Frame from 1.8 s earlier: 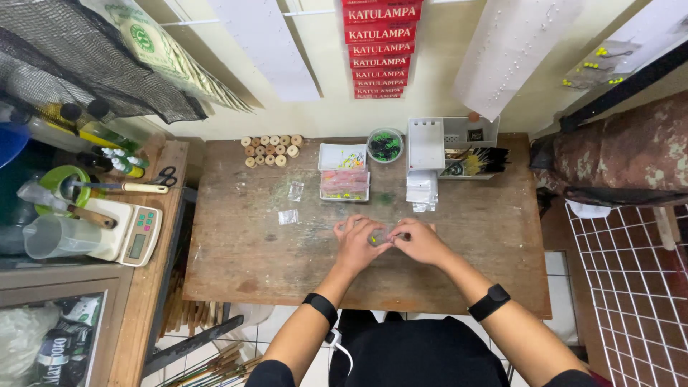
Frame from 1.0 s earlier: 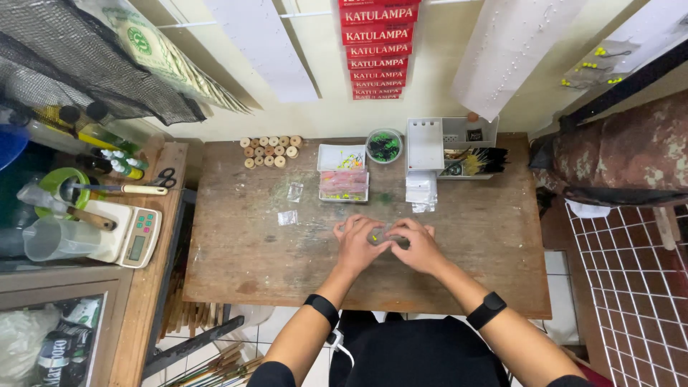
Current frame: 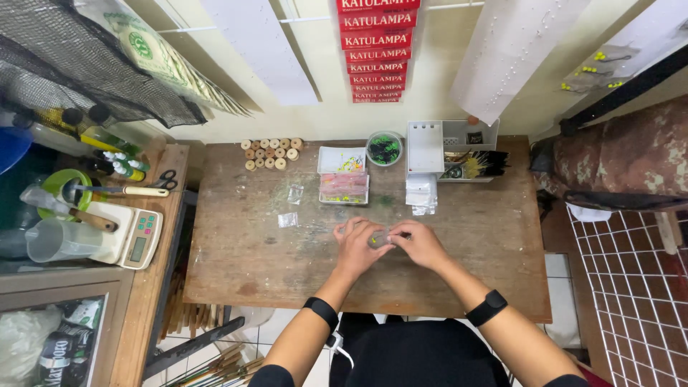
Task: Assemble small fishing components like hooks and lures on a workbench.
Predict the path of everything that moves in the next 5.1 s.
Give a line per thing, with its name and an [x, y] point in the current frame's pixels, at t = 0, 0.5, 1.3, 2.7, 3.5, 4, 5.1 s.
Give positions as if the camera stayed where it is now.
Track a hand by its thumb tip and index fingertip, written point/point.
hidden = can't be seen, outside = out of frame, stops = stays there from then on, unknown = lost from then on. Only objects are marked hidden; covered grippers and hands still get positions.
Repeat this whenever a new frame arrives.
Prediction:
left hand: [390, 248]/[381, 230] [394, 250]/[385, 231] [375, 238]/[374, 229] [319, 189]/[318, 168] [319, 186]/[318, 166] [329, 187]/[318, 165] [384, 223]/[384, 226]
right hand: [391, 238]/[390, 234] [390, 238]/[397, 234] [389, 233]/[391, 229] [338, 159]/[337, 157] [339, 161]/[338, 161] [341, 170]/[342, 167] [415, 225]/[414, 217]

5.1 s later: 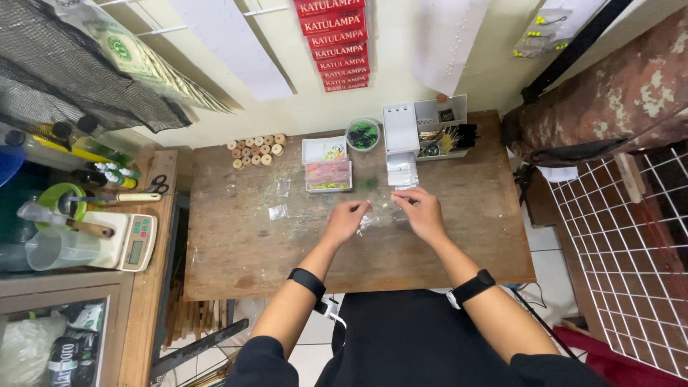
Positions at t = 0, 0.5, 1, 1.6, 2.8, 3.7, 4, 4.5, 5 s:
tiny yellow bead: [392, 197] [384, 219] [382, 231] [374, 232] hidden hidden hidden hidden hidden
left hand: [368, 203]/[369, 207] [371, 203]/[376, 202] [367, 237]/[366, 235] [360, 236]/[361, 233] [346, 223]/[347, 212] [347, 212]/[345, 196] [347, 212]/[346, 198] [360, 228]/[351, 208] [363, 226]/[355, 214]
right hand: [395, 200]/[394, 194] [387, 221]/[386, 216] [385, 236]/[382, 228] [377, 236]/[374, 227] [357, 224]/[359, 223] [353, 221]/[355, 217] [357, 222]/[360, 218] [369, 218]/[373, 217] [378, 221]/[380, 220]

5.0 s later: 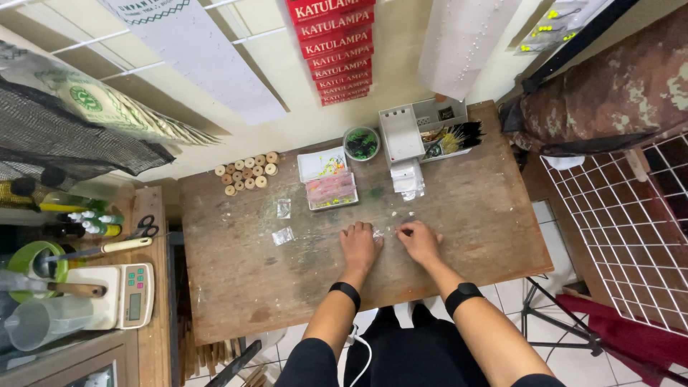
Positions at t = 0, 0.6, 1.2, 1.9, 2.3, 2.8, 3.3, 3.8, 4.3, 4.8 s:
small clear bag with yellow beads: [378, 234] [372, 233] [367, 227] [362, 229] [362, 233] [357, 231] [358, 232] stops
right hand: [397, 233]/[398, 231] [393, 220]/[394, 216] [382, 224]/[380, 218] [372, 232]/[377, 216] [376, 223]/[379, 216] [385, 233]/[379, 216] [384, 232]/[382, 228] stops

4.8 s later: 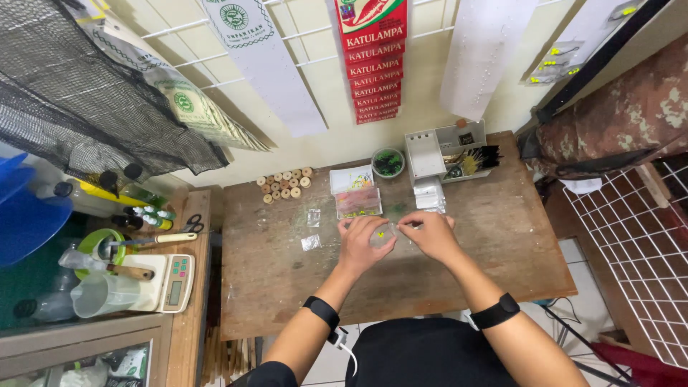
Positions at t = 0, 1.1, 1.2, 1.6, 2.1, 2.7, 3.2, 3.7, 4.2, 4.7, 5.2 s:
small clear bag with yellow beads: [382, 234] [376, 235] [376, 236] [381, 241] [380, 237] [379, 235] [380, 234] [382, 238] [362, 233] hidden hidden
left hand: [394, 239]/[386, 221] [387, 238]/[379, 222] [389, 238]/[380, 223] [392, 245]/[385, 228] [390, 241]/[380, 224] [390, 238]/[381, 222] [391, 239]/[381, 221] [379, 234]/[377, 230] [357, 229]/[355, 226] [342, 230]/[336, 211] [345, 237]/[340, 213]
right hand: [399, 228]/[402, 225] [393, 227]/[393, 224] [392, 229]/[394, 226] [392, 234]/[399, 230] [396, 229]/[396, 226] [398, 235]/[395, 224] [389, 233]/[394, 220] [387, 232]/[390, 230] [369, 232]/[373, 228] [362, 204]/[364, 201] [359, 210]/[359, 208]

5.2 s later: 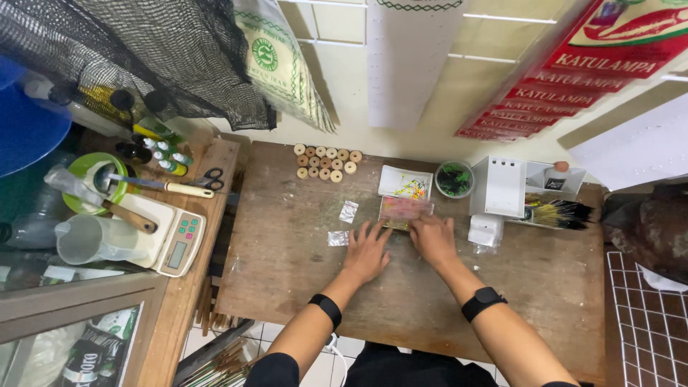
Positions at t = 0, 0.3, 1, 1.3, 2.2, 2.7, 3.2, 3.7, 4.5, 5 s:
small shiny hook packet: [338, 239] [338, 239] [338, 239] [334, 237] [359, 259] [402, 265] [448, 276] [450, 277] [456, 278] [452, 282]
left hand: [388, 257]/[390, 228] [387, 258]/[389, 228] [373, 263]/[371, 233] [338, 270]/[331, 243] [352, 266]/[350, 259] [401, 276]/[402, 258] [457, 292]/[454, 285] [463, 290]/[457, 285] [469, 293]/[466, 289] [467, 298]/[459, 289]
right hand: [412, 231]/[412, 227] [413, 233]/[411, 225] [395, 233]/[394, 221] [346, 253]/[344, 242] [362, 263]/[362, 259] [418, 273]/[418, 268] [470, 290]/[467, 284] [478, 291]/[474, 286] [484, 289]/[480, 281] [481, 297]/[475, 288]

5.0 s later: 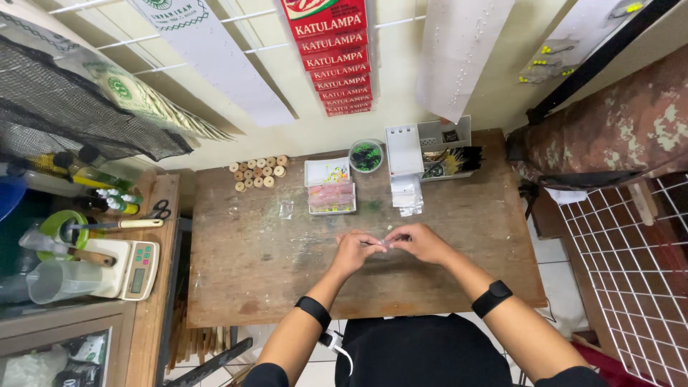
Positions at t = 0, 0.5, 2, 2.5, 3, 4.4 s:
left hand: [384, 250]/[378, 245] [383, 255]/[382, 250] [370, 245]/[372, 242] [371, 243]/[371, 241] stops
right hand: [392, 245]/[388, 240] [393, 247]/[385, 228] [377, 250]/[376, 242] [378, 246]/[377, 241] stops

